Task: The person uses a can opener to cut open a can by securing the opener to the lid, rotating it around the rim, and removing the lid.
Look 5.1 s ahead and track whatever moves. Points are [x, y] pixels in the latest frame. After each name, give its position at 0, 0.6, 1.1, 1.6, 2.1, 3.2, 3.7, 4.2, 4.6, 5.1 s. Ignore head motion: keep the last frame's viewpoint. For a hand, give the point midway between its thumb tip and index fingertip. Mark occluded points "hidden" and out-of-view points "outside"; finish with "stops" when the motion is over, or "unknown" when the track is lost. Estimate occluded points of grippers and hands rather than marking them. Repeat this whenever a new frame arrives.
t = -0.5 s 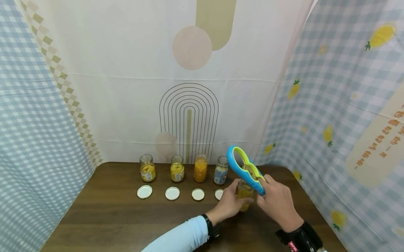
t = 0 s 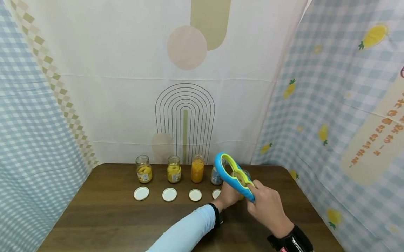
glass jar of pale yellow fruit: [243, 183] [242, 173] stops
blue and green jar opener: [235, 178] [230, 180] [230, 180] [230, 178] [236, 177] [221, 187] [211, 198] [212, 200] [216, 200] [240, 182]
gold jar lid with white inside: [239, 178] [233, 181] [233, 180] [233, 178] hidden [225, 187] [215, 200] [217, 202] [217, 202] [212, 200]
left hand: [245, 185] [243, 172] [242, 169] [244, 188] [212, 200] [213, 199] [216, 194] [217, 198] [220, 198] [214, 196]
right hand: [251, 195] [246, 198] [247, 197] [248, 196] [250, 194] [240, 201] [232, 209] [233, 212] [237, 210] [255, 198]

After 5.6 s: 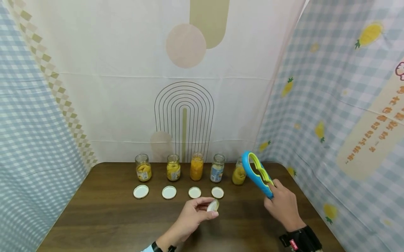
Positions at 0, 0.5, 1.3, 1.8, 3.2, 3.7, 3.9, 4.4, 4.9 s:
blue and green jar opener: [258, 175] [262, 175] [267, 175] [267, 175] [268, 178] [268, 184] [267, 185] [264, 185] [262, 181]
gold jar lid with white inside: [213, 206] [228, 218] [244, 207] [242, 197] stops
left hand: [218, 205] [235, 219] [248, 209] [246, 197] [228, 206] [189, 219] [183, 218] [178, 217] [174, 217]

